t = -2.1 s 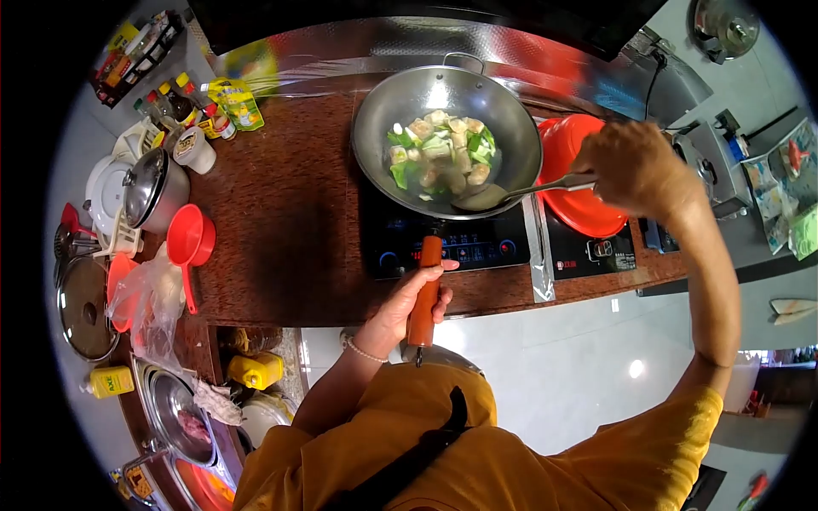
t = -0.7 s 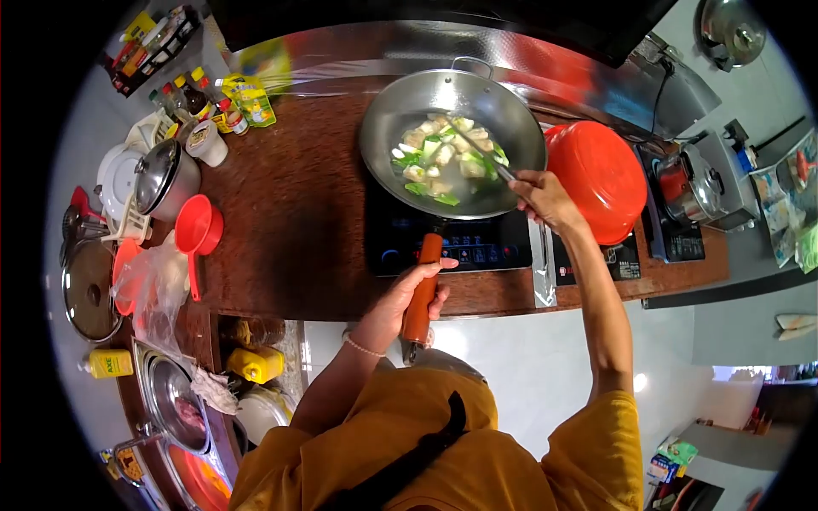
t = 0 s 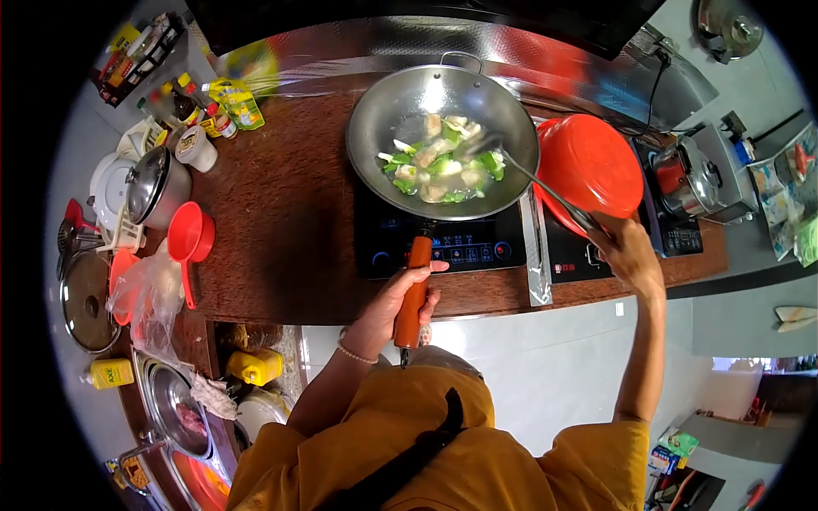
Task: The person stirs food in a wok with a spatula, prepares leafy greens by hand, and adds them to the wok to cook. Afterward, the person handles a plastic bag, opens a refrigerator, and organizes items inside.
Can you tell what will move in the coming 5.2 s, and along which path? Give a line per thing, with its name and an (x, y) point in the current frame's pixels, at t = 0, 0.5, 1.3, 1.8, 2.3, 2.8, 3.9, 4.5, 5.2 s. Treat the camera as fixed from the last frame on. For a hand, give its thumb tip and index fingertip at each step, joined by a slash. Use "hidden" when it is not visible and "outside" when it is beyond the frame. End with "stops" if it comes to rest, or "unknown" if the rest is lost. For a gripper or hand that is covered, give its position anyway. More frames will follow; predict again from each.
long metal spatula: (534, 179) (514, 204) (500, 171) (491, 168) (531, 193) (503, 171) (486, 179) (526, 179) (463, 136)
right hand: (593, 232)/(595, 226) (579, 258)/(577, 238) (545, 231)/(548, 212) (549, 230)/(551, 205) (584, 261)/(587, 236) (548, 234)/(549, 220) (548, 236)/(542, 209) (574, 239)/(575, 212) (529, 180)/(517, 160)

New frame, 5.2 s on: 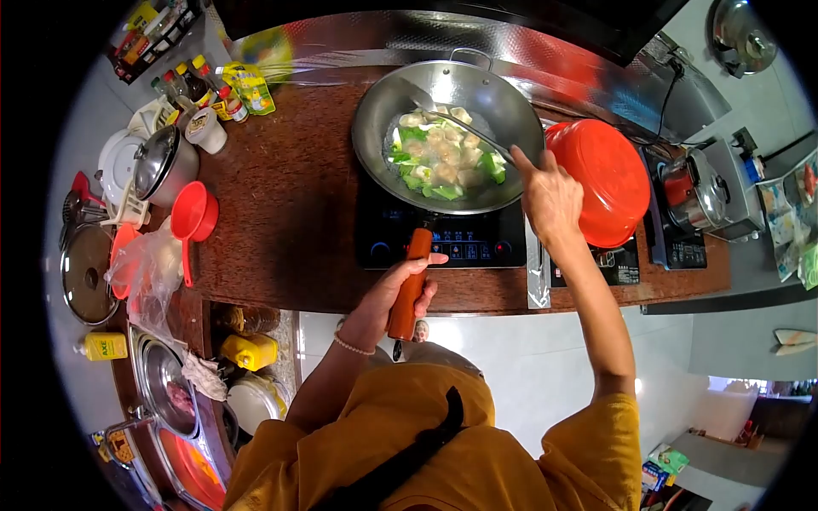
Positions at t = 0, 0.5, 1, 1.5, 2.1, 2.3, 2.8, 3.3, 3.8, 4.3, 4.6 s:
long metal spatula: (468, 129) (521, 130) (528, 163) (493, 121) (463, 89) (483, 113) (510, 91) (489, 78) (482, 140) (538, 153) (526, 154)
right hand: (532, 177)/(521, 157) (602, 143)/(603, 145) (607, 196)/(606, 182) (590, 96)/(565, 83) (500, 33)/(505, 32) (502, 41)/(505, 38) (525, 29)/(531, 29) (554, 67)/(551, 68) (552, 179)/(538, 151) (573, 199)/(574, 170) (553, 222)/(560, 191)

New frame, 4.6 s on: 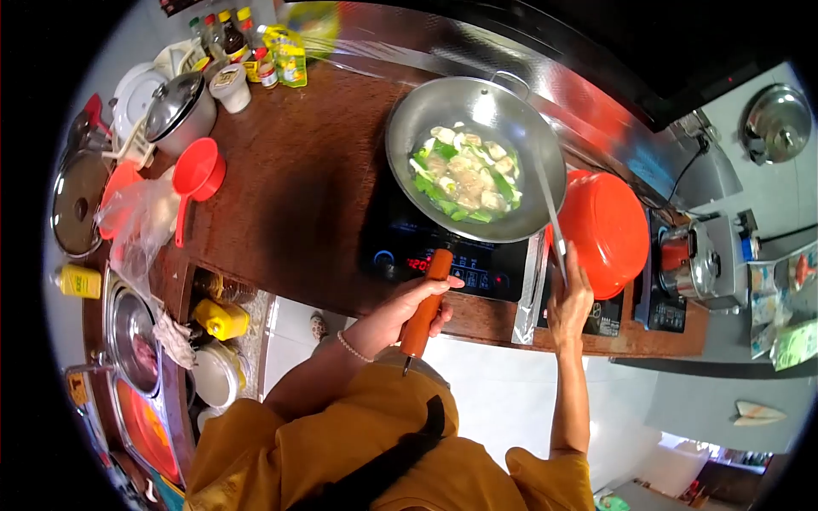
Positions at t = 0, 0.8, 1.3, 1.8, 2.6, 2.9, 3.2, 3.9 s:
long metal spatula: (547, 198) (370, 178) (320, 186) (307, 190) (306, 198) stops
clear plastic bag with pale food pieces: (141, 224) (141, 224) (141, 224) (141, 224) (141, 224) (139, 228) (159, 184) (91, 205)
left hand: (443, 281)/(461, 286) (276, 337)/(277, 333) (268, 379)/(269, 377) (264, 366)/(266, 366) (191, 323)/(206, 317) (135, 249)/(133, 248) (145, 173)/(131, 176) (73, 188)/(77, 171)
right hand: (561, 273)/(575, 246) (319, 321)/(325, 298) (293, 253)/(308, 241) (279, 258)/(289, 232) (357, 365)/(355, 358) (352, 357)/(350, 353) (342, 371)/(338, 366) (339, 393)/(342, 383)

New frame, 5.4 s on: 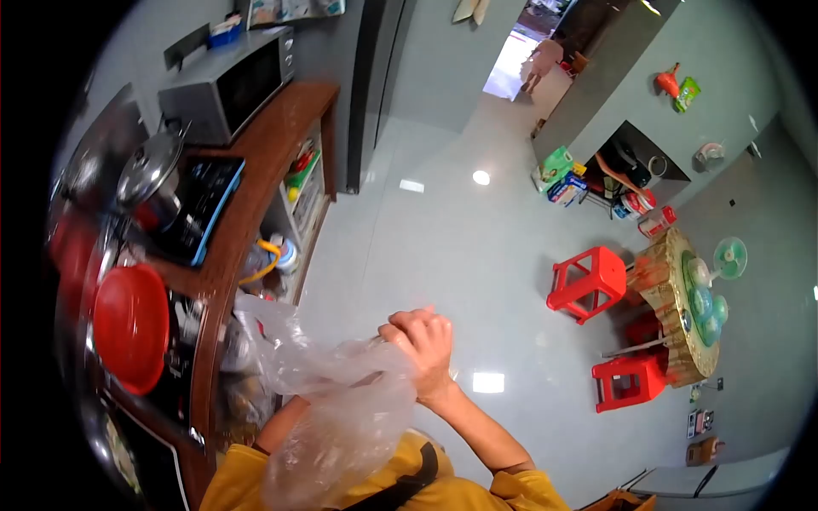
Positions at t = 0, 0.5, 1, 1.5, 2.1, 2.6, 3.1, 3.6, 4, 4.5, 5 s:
clear plastic bag with pale food pieces: (345, 402) (411, 226) (477, 169) (491, 107) (460, 84) (479, 81) (450, 53) (424, 62) (430, 71) (445, 73) (440, 70)
left hand: (391, 392)/(405, 351) (460, 247)/(464, 245) (485, 164)/(485, 174) (478, 105)/(471, 106) (454, 80)/(454, 77) (478, 67)/(480, 66) (447, 49)/(445, 48) (424, 70)/(419, 68) (432, 71)/(429, 71) (438, 65)/(439, 68) (436, 61)/(435, 64)
right hand: (388, 346)/(391, 328) (446, 230)/(438, 217) (493, 152)/(477, 122) (511, 96)/(512, 97) (487, 88)/(484, 91) (473, 78)/(470, 78) (451, 45)/(450, 44) (433, 50)/(432, 48) (435, 62)/(434, 62) (437, 66)/(434, 63) (439, 54)/(429, 51)

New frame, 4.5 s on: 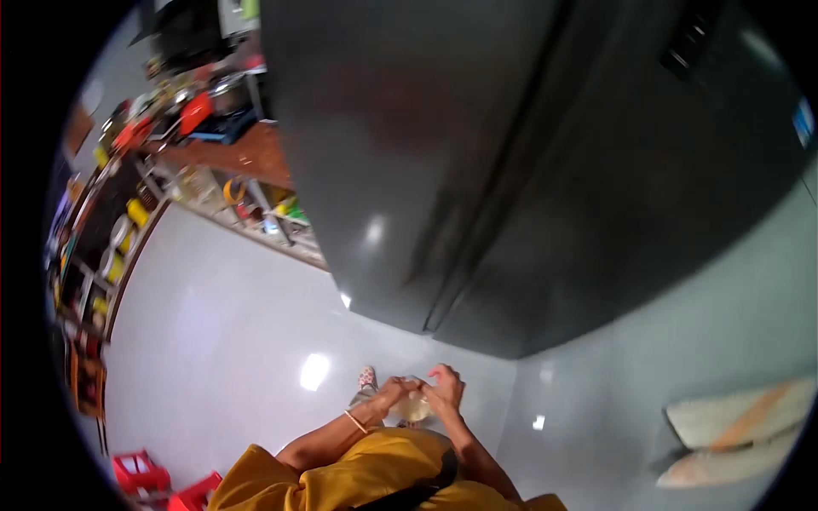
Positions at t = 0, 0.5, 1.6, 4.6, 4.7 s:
clear plastic bag with pale food pieces: (412, 405) (392, 383) (369, 403) (550, 113) (550, 113)
dark gray refrigerator door: (613, 204) (613, 204) (659, 195) (735, 268) (735, 268)
left hand: (417, 382)/(421, 388) (392, 362)/(398, 366) (353, 387)/(356, 389) unknown
right hand: (422, 382)/(431, 374) (407, 368)/(408, 338) (488, 270)/(493, 246) unknown

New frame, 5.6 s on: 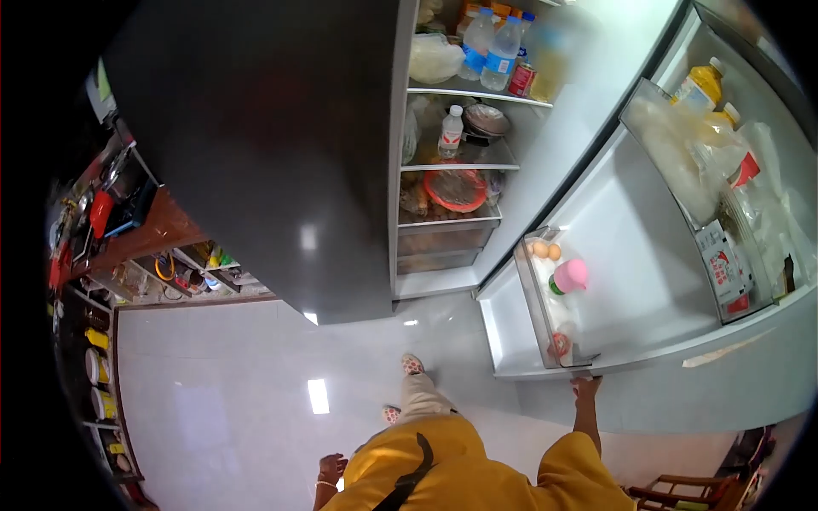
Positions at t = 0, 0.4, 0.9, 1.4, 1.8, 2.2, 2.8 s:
dark gray refrigerator door: (665, 243) (630, 244) hidden hidden hidden hidden hidden
right hand: (572, 380)/(593, 370) (540, 396)/(559, 378) unknown

